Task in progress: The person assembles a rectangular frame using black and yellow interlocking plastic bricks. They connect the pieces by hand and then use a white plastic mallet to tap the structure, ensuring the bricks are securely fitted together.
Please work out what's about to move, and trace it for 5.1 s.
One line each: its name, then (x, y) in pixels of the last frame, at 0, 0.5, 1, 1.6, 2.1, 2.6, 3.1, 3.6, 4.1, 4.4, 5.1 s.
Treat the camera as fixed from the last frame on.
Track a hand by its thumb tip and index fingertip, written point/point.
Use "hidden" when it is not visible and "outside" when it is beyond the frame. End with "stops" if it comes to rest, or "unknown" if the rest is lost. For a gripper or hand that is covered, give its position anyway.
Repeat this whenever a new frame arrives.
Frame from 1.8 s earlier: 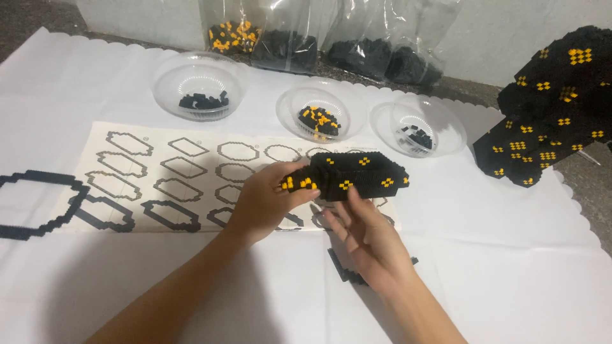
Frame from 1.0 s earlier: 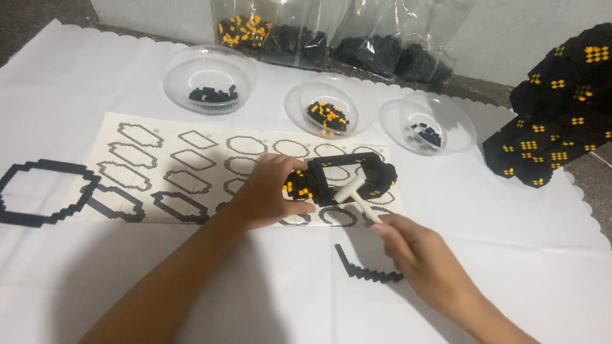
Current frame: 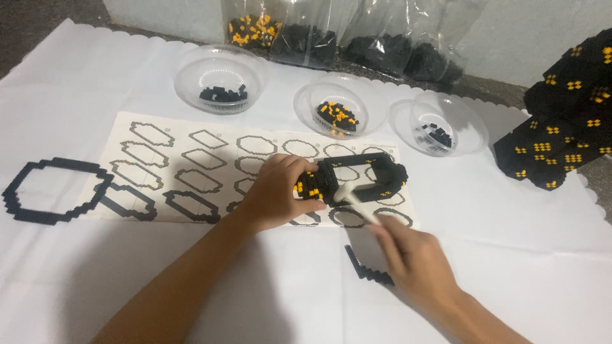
black and yellow brick frame: (352, 178) (356, 183) (362, 188) (369, 198) (375, 197) stops
white plastic mallet: (361, 208) (374, 198) (396, 205) (419, 226) (387, 232) (399, 225) (407, 230) (389, 229) (387, 225) (399, 215) (453, 189)
left hand: (324, 208)/(315, 172) (339, 225)/(320, 178) (360, 239)/(334, 186) (349, 233)/(362, 197) (351, 233)/(362, 199) (351, 233)/(361, 198) (352, 233)/(360, 199) (352, 234)/(361, 200) (353, 234)/(361, 199) (352, 234)/(362, 199) (355, 243)/(359, 183)
right hand: (375, 232)/(370, 229) (386, 226)/(376, 215) (410, 231)/(395, 224) (436, 250)/(421, 245) (407, 260)/(397, 248) (422, 256)/(411, 242) (429, 259)/(414, 248) (408, 256)/(398, 245) (409, 252)/(399, 240) (421, 245)/(407, 235) (448, 208)/(418, 216)

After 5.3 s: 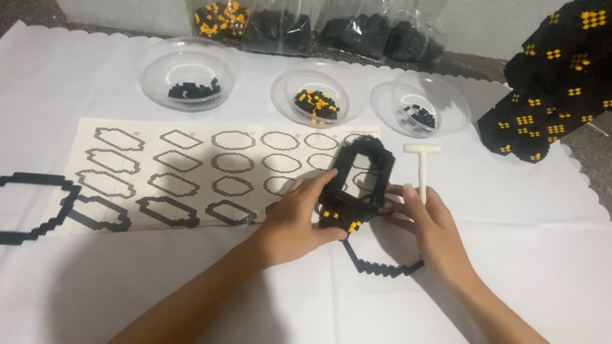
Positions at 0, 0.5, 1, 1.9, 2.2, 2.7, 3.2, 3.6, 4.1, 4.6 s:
black and yellow brick frame: (357, 185) (356, 183) (357, 183) (357, 184) (355, 184) (355, 185) (352, 167) (366, 151) (364, 161) (345, 178)
white plastic mallet: (423, 170) (419, 198) (405, 210) (361, 188) (367, 180) (415, 145) (435, 127) (493, 129) (485, 138) (459, 171)
left hand: (340, 237)/(332, 171) (344, 235)/(347, 179) (344, 235)/(346, 178) (347, 233)/(336, 179) (345, 234)/(333, 177) (356, 246)/(333, 168) (344, 207)/(326, 143) (317, 202)/(320, 130) (301, 201)/(318, 134) (306, 198)/(317, 134)
right hand: (403, 177)/(388, 186) (431, 227)/(416, 232) (423, 233)/(412, 241) (383, 206)/(377, 208) (382, 201)/(381, 208) (421, 165)/(407, 185) (434, 134)/(412, 173) (460, 147)/(453, 158) (412, 181)/(455, 191) (381, 225)/(429, 220)

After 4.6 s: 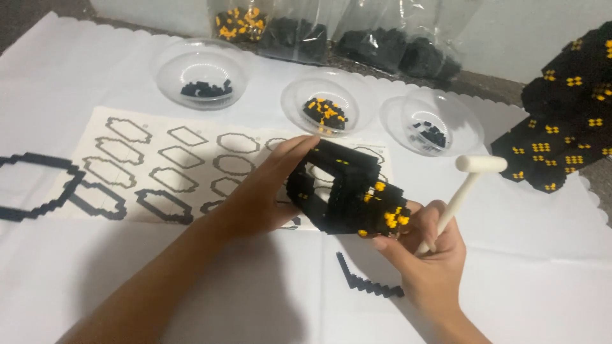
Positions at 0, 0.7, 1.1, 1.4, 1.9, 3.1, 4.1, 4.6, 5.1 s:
black and yellow brick frame: (342, 189) (330, 184) (300, 182) (294, 183) (294, 183) (292, 183) (283, 197) (283, 199) (280, 201)
white plastic mallet: (461, 193) (451, 179) (398, 167) (377, 174) (372, 179) (348, 182) (362, 173) (317, 146) (324, 164)
left hand: (302, 206)/(317, 142) (278, 203)/(309, 137) (263, 197)/(288, 146) (261, 197)/(280, 149) (264, 198)/(281, 152) (267, 198)/(282, 152) (275, 175)/(274, 165) (269, 180)/(272, 169) (269, 179)/(276, 169)
right hand: (375, 242)/(425, 242) (379, 223)/(422, 230) (390, 187)/(384, 209) (394, 193)/(387, 219) (385, 205)/(370, 205) (365, 201)/(363, 221) (375, 184)/(367, 197) (342, 159)/(332, 156) (345, 179)/(332, 168)

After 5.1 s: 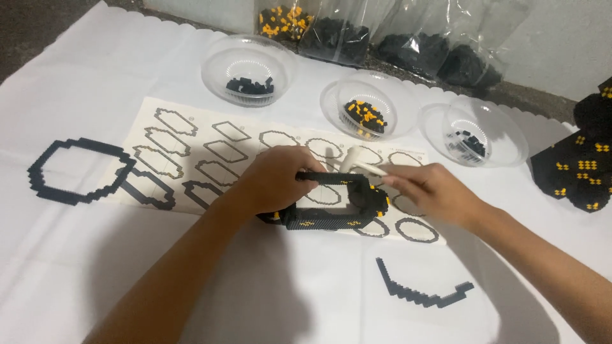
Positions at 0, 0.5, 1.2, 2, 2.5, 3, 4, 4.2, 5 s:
black and yellow brick frame: (324, 202) (327, 201) (328, 204) (340, 212) (341, 214) (336, 218) (337, 209) (332, 211) (406, 159)
white plastic mallet: (368, 167) (365, 160) (362, 164) (366, 153) (376, 161) (364, 168) (378, 162) (389, 161) hidden
left hand: (315, 179)/(321, 170) (315, 179)/(321, 169) (316, 179)/(321, 174) (338, 187)/(335, 183) (344, 192)/(336, 187) (344, 193)/(338, 188) (323, 176)/(314, 159) (311, 211)/(300, 195) (391, 157)/(413, 129)
right hand: (390, 184)/(376, 171) (395, 176)/(380, 170) (390, 173)/(373, 166) (379, 170)/(364, 175) (389, 176)/(371, 174) (379, 180)/(362, 180) (389, 175)/(367, 184) (389, 176)/(368, 191) (424, 187)/(407, 155)

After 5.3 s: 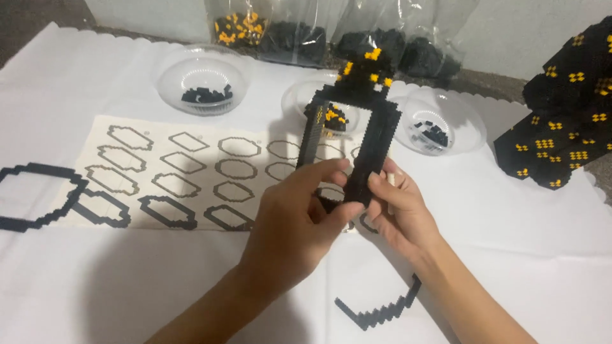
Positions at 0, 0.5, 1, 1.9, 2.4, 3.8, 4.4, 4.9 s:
black and yellow brick frame: (351, 139) (365, 151) (374, 145) (320, 181) (318, 180) (318, 178) (316, 175) (313, 174)
white plastic mallet: hidden (389, 195) (392, 187) (347, 184) (365, 163) (342, 191) (348, 203) (353, 195)
left hand: (354, 207)/(346, 168) (337, 194)/(341, 162) (336, 199)/(340, 162) (292, 189)/(307, 172) (290, 189)/(311, 174) (292, 189)/(311, 177) (315, 199)/(313, 180) (315, 198)/(310, 169)
right hand: (369, 179)/(361, 159) (380, 190)/(370, 174) (360, 199)/(361, 162) (368, 199)/(371, 194) (380, 189)/(380, 176) (375, 219)/(361, 203) (359, 227)/(357, 229) (378, 225)/(367, 231)

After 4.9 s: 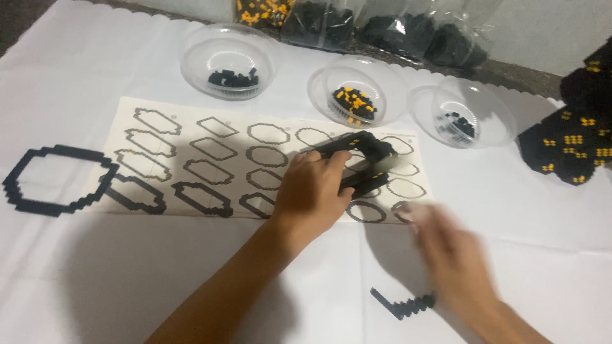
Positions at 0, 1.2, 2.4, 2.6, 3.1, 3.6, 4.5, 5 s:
white plastic mallet: (392, 186) (382, 192) (376, 176) (367, 184) (374, 183) (358, 194) (360, 193) (375, 181)
left hand: (350, 189)/(346, 159) (334, 192)/(343, 154) (325, 162)/(334, 137) (306, 173)/(339, 152) (305, 162)/(329, 151) (308, 163)/(329, 150) (312, 161)/(331, 149) (305, 160)/(330, 151)
right hand: (420, 218)/(404, 223) (399, 219)/(387, 238) (384, 203)/(368, 224) (378, 210)/(361, 233) (388, 223)/(367, 231) (371, 218)/(364, 243) (374, 218)/(366, 236) (392, 224)/(375, 229)

